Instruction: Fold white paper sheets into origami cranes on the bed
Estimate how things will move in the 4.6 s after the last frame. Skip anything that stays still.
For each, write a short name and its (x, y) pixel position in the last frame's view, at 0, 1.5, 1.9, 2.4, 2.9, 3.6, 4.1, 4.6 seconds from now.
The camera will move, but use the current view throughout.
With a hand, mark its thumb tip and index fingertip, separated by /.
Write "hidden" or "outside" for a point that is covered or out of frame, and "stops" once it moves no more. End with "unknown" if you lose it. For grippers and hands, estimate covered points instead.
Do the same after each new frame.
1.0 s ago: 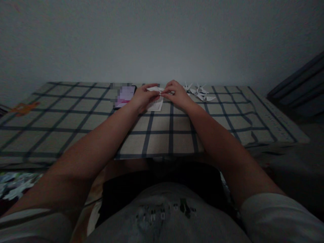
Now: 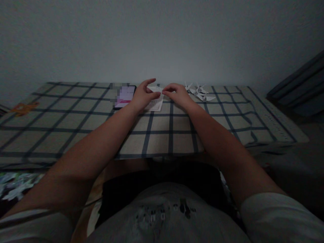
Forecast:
white folded origami paper: (160, 91) (162, 88) (163, 89) (164, 90) (166, 87) (168, 84) (168, 84) (163, 90)
left hand: (160, 95)/(155, 81) (164, 93)/(162, 95) (163, 94)/(162, 97) (164, 95)/(162, 100) (167, 95)/(165, 99) (167, 95)/(166, 97) (167, 100)/(166, 99) (163, 93)/(160, 95)
right hand: (163, 93)/(163, 93) (161, 90)/(164, 92) (161, 90)/(165, 94) (161, 91)/(166, 96) (163, 87)/(167, 93) (164, 81)/(170, 90) (165, 81)/(171, 90) (160, 89)/(166, 94)

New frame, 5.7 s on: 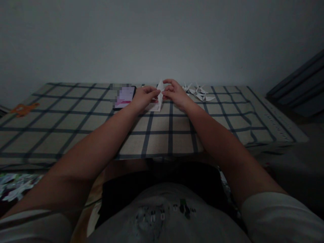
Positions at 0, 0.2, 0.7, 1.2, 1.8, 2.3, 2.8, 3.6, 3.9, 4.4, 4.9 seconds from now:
left hand: (161, 91)/(158, 93) (161, 90)/(156, 93) (159, 87)/(157, 92) (162, 92)/(159, 91) (160, 93)/(159, 88) (159, 94)/(158, 86) (156, 91)/(159, 87) (162, 89)/(158, 89) stops

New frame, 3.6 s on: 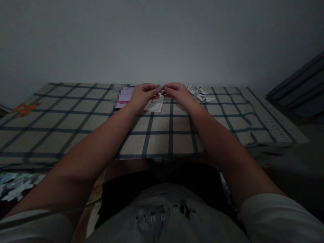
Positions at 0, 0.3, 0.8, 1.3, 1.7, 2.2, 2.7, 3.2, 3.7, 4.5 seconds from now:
left hand: (162, 90)/(158, 89) (163, 89)/(159, 90) (163, 91)/(159, 90) (162, 91)/(159, 90) (161, 89)/(159, 90) (160, 91)/(158, 93) (160, 93)/(155, 85) (163, 88)/(165, 89) (163, 92)/(164, 94) (163, 88)/(165, 91)
right hand: (162, 88)/(163, 90) (162, 88)/(163, 89) (162, 89)/(163, 89) (161, 90)/(164, 91) (160, 87)/(164, 89) (160, 87)/(163, 90) (160, 91)/(163, 83) (161, 89)/(163, 81) (160, 90)/(166, 88) (162, 92)/(163, 92)

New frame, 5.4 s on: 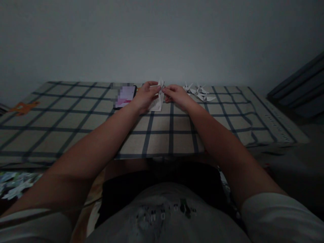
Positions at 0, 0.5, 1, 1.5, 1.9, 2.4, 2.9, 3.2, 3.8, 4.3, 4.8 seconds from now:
white folded origami paper: (161, 93) (162, 92) (162, 91) (162, 91) (162, 90) (161, 91) (161, 90) (161, 90) (158, 87) (155, 83) (156, 80)
left hand: (161, 86)/(157, 84) (164, 89)/(158, 87) (161, 89)/(158, 91) (161, 88)/(158, 90) (161, 89)/(159, 92) (161, 90)/(158, 92) (162, 92)/(158, 91) (161, 92)/(157, 89) (159, 91)/(151, 83) (158, 87)/(147, 78) (158, 85)/(148, 74)
right hand: (160, 89)/(164, 94) (161, 89)/(164, 92) (161, 91)/(163, 91) (163, 90)/(164, 88) (162, 89)/(163, 89) (162, 90)/(163, 90) (163, 92)/(164, 92) (163, 91)/(164, 91) (161, 90)/(160, 90) (161, 91)/(158, 90) (163, 85)/(163, 84)

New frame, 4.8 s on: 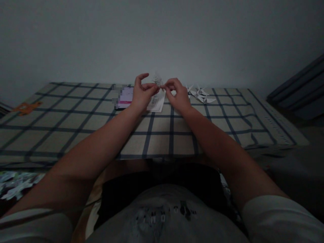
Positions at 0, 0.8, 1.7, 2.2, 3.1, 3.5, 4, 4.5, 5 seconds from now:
white folded origami paper: (157, 82) (162, 88) (163, 89) (163, 90) (162, 92) (164, 91) (162, 92) (162, 94) (163, 90)
left hand: (159, 87)/(149, 75) (163, 90)/(158, 84) (163, 89)/(157, 84) (162, 88)/(159, 88) (159, 93)/(162, 90) (161, 95)/(164, 90) (161, 94)/(161, 90) (163, 92)/(160, 93) (161, 90)/(158, 92)
right hand: (164, 87)/(164, 86) (162, 86)/(165, 83) (163, 87)/(165, 86) (161, 89)/(164, 88) (163, 88)/(164, 88) (164, 89)/(164, 87) (163, 94)/(162, 90) (163, 92)/(164, 93) (161, 90)/(164, 91)

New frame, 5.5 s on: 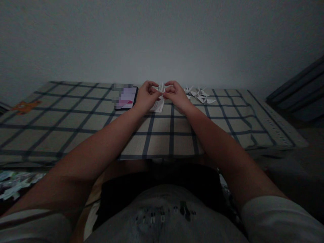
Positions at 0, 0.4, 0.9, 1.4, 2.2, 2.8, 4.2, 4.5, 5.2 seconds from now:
left hand: (160, 95)/(157, 87) (163, 93)/(159, 86) (163, 95)/(159, 88) (162, 95)/(157, 86) (163, 90)/(156, 80) (161, 91)/(161, 91) (161, 92)/(161, 92) stops
right hand: (161, 94)/(165, 87) (162, 91)/(165, 90) (163, 91)/(167, 85) (162, 93)/(164, 85) (164, 86)/(168, 79) (164, 87)/(165, 90) (163, 88)/(166, 80) (163, 91)/(167, 85) (163, 93)/(168, 90)

